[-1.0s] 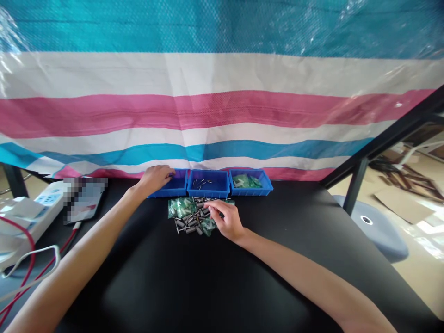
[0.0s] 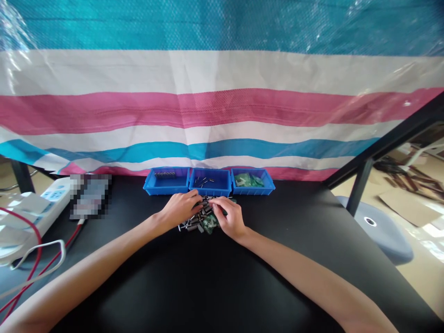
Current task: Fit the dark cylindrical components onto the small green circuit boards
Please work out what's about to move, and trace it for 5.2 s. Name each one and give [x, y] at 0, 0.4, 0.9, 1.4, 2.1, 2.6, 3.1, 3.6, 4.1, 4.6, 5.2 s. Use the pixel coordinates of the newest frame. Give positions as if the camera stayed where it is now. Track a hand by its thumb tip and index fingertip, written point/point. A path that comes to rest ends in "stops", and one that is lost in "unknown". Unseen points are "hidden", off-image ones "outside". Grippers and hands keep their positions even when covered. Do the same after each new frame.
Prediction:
small green circuit board: hidden [203, 202] [201, 202] [195, 200] stops
left hand: [202, 204]/[201, 201] [202, 207]/[204, 201] [201, 206]/[201, 200] [196, 203]/[196, 199] [195, 204]/[193, 202] [194, 204]/[191, 203] [193, 205]/[189, 206] [192, 204]/[187, 202] [192, 203]/[187, 202] [191, 201]/[186, 207] [191, 204]/[188, 202]

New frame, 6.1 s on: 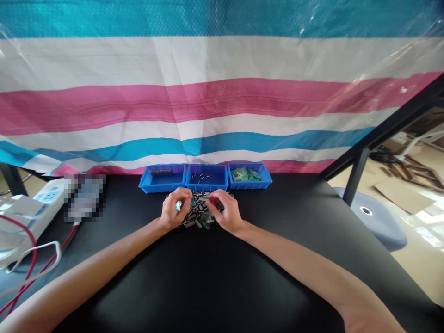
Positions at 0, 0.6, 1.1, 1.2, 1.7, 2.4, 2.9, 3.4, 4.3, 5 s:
left hand: [189, 202]/[187, 197] [189, 201]/[187, 197] [189, 201]/[186, 199] [189, 200]/[184, 201] [188, 202]/[181, 201] [188, 202]/[182, 198] [188, 200]/[182, 201] [188, 202]/[180, 198] [188, 202]/[181, 200] [187, 202]/[180, 203]

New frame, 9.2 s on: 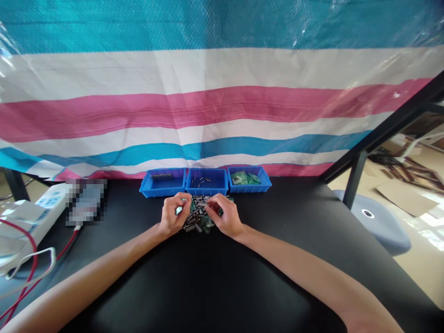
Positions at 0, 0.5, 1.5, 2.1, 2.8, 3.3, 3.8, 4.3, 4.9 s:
small green circuit board: [190, 201] [192, 202] [195, 201] [199, 203] [198, 201] [197, 201] [199, 207] [199, 204] [199, 202]
left hand: [189, 206]/[180, 205] [191, 207]/[189, 205] [193, 208]/[189, 203] [199, 206]/[200, 201] [196, 207]/[197, 201] [195, 206]/[194, 200] [197, 210]/[197, 204] [200, 209]/[199, 204] [195, 206]/[201, 200]

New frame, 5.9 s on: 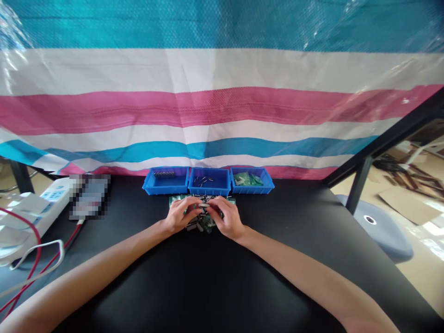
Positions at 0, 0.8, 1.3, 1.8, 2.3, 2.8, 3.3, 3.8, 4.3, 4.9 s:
dark cylindrical component: [203, 204] [204, 201] [203, 202] [202, 207] [204, 202] [176, 163] [175, 169] hidden hidden hidden
small green circuit board: [201, 204] [200, 201] [200, 202] [200, 207] [201, 202] [174, 163] [173, 169] hidden hidden hidden
left hand: [201, 209]/[201, 203] [197, 205]/[199, 200] [196, 205]/[197, 199] [197, 208]/[200, 205] [201, 207]/[202, 202] [182, 166]/[180, 164] [176, 172]/[176, 171] [176, 174]/[174, 171] [185, 170]/[182, 169] [190, 201]/[189, 200]

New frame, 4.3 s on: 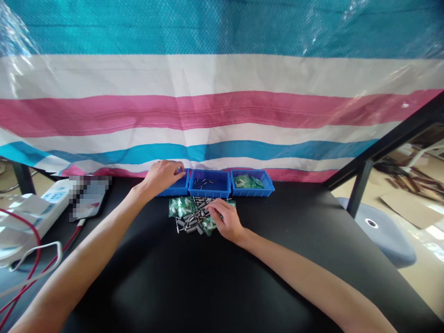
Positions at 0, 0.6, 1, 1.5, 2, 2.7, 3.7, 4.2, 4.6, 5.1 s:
left hand: [185, 172]/[182, 171] [190, 203]/[189, 202] [190, 200]/[190, 203] [198, 208]/[198, 210] [198, 206]/[197, 207] stops

